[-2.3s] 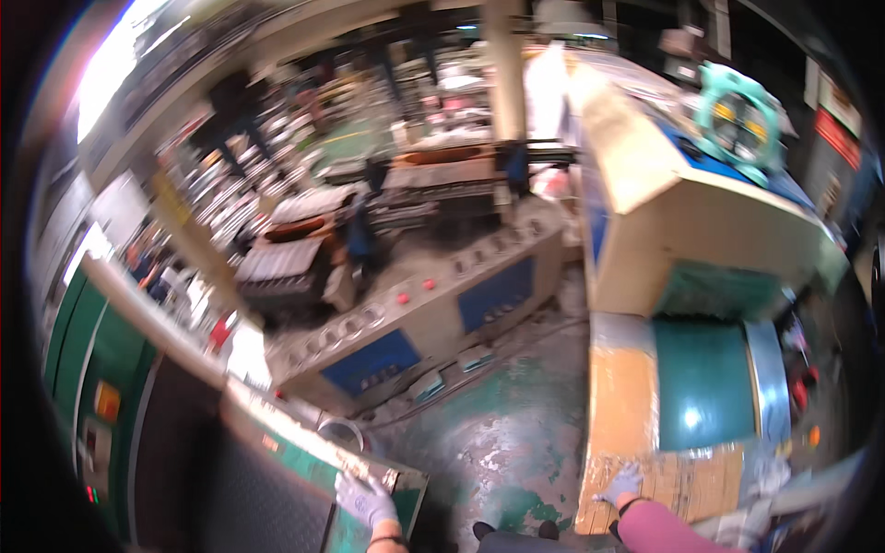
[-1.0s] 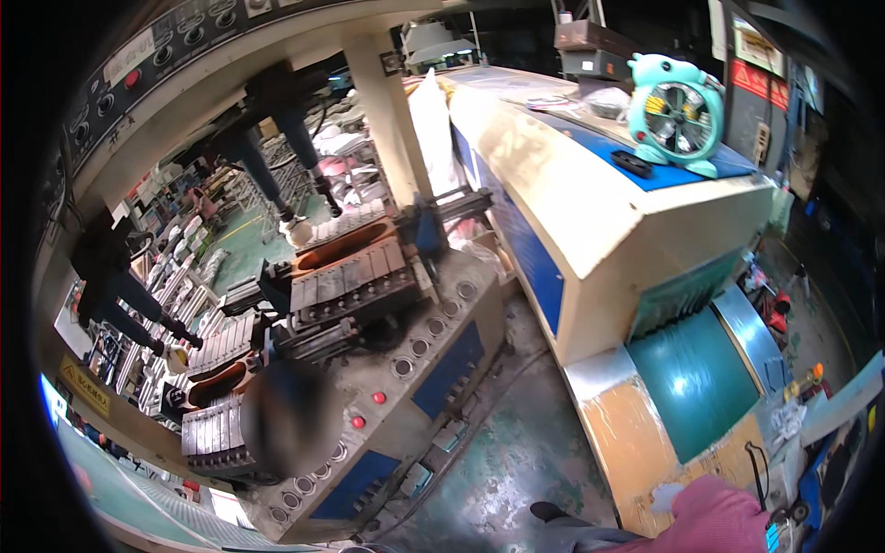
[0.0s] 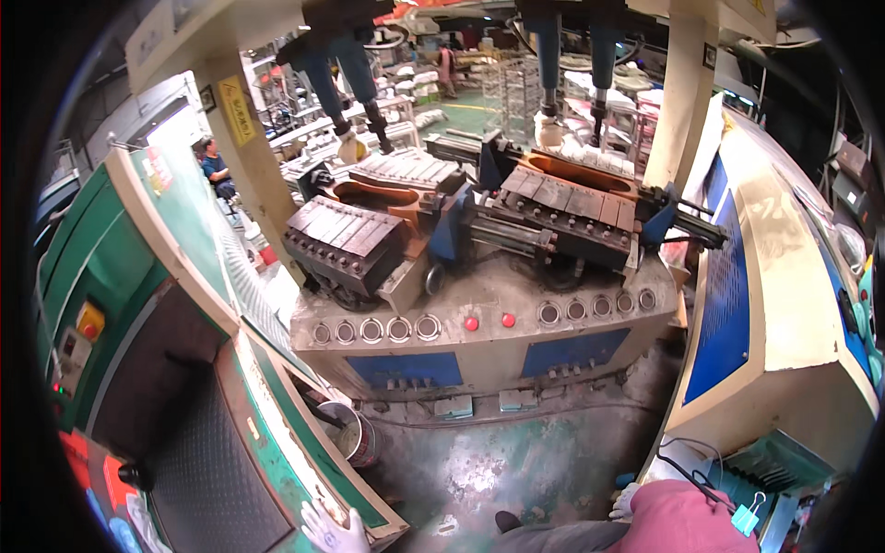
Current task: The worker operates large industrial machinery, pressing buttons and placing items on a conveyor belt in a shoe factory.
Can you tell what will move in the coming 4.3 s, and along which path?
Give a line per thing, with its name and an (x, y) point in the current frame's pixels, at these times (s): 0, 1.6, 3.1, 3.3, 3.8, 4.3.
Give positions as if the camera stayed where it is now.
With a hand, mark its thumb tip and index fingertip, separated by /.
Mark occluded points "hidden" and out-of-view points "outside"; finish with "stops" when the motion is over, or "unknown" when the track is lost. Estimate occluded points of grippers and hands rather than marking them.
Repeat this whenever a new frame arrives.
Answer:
left hand: (353, 510)/(310, 495) (383, 524)/(332, 518) outside outside outside outside
right hand: (619, 511)/(620, 507) (615, 501)/(621, 497) (609, 495)/(617, 489) (612, 494)/(620, 489) (606, 500)/(613, 497) (608, 502)/(614, 498)

